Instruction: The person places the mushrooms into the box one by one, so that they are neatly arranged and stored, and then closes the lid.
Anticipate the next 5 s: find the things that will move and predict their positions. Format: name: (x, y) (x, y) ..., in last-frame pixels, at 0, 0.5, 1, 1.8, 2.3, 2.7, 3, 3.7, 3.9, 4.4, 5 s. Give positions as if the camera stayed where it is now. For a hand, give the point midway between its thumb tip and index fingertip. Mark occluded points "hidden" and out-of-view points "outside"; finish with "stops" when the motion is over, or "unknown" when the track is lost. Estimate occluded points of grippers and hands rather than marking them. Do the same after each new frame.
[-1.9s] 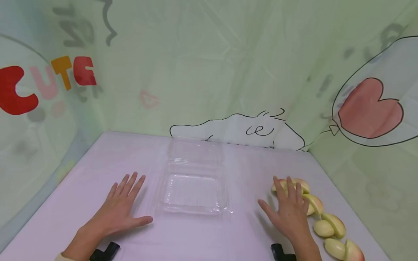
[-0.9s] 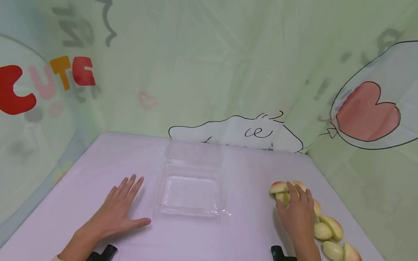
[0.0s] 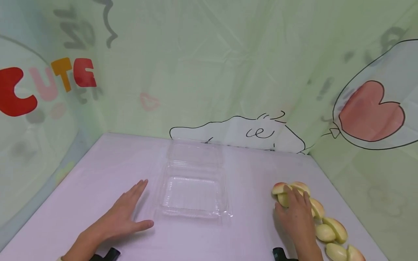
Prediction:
pale yellow toy mushroom with reddish cap: (282, 193) (282, 193) (278, 193) (273, 193) (272, 189) (270, 186) (267, 184) (252, 173) (248, 171) (237, 168) (220, 167)
left hand: (162, 199) (164, 194) (168, 196) (171, 195) (172, 194) unknown
right hand: (291, 195) (288, 195) (286, 194) (282, 192) (282, 188) (280, 185) (277, 182) (262, 172) (258, 170) (247, 167) (230, 165)

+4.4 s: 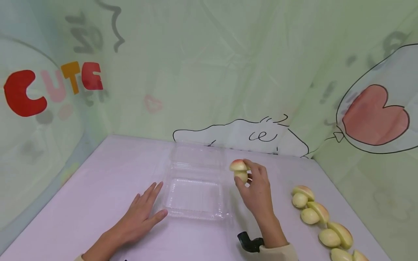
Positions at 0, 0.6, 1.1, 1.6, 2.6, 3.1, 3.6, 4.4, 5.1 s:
pale yellow toy mushroom with reddish cap: (240, 170) (223, 169) (212, 168) (201, 169) (180, 182) stops
right hand: (249, 169) (233, 167) (222, 167) (210, 168) (191, 179) (190, 177) (189, 177) (197, 172) (211, 167)

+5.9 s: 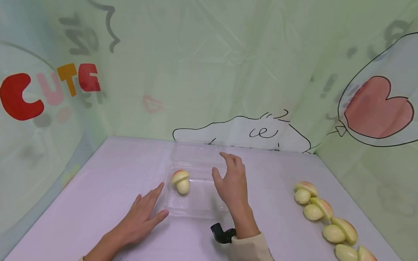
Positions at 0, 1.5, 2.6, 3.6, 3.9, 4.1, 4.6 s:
pale yellow toy mushroom with reddish cap: (304, 193) (304, 193) (304, 193) (304, 193) (304, 193) (304, 193) (297, 187)
right hand: (228, 161) (263, 157) (291, 164) (308, 180) (308, 181) (307, 181) (301, 180)

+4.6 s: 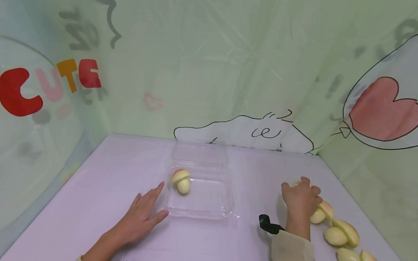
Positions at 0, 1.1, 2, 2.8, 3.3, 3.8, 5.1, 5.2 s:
pale yellow toy mushroom with reddish cap: (301, 189) (296, 185) (291, 183) (286, 173) (280, 169) (272, 166) (254, 161) (252, 161)
right hand: (304, 181) (304, 181) (301, 178) (297, 170) (291, 166) (282, 164) (264, 159) (262, 159)

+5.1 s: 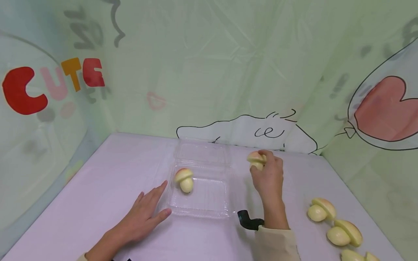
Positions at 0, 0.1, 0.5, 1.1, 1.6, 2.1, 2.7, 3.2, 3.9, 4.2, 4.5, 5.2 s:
pale yellow toy mushroom with reddish cap: (257, 161) (255, 161) (248, 161) (238, 161) (229, 162) (213, 167) (206, 173) (204, 177) (203, 180) stops
right hand: (267, 159) (265, 159) (258, 158) (247, 159) (237, 161) (222, 167) (215, 171) (213, 175) stops

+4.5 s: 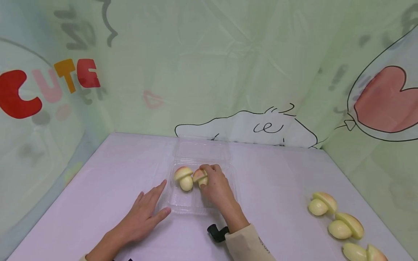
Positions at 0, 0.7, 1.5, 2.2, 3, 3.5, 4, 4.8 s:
right hand: (211, 177) (212, 175) (213, 171) (215, 169) (221, 164) (227, 161) (235, 160) (247, 158)

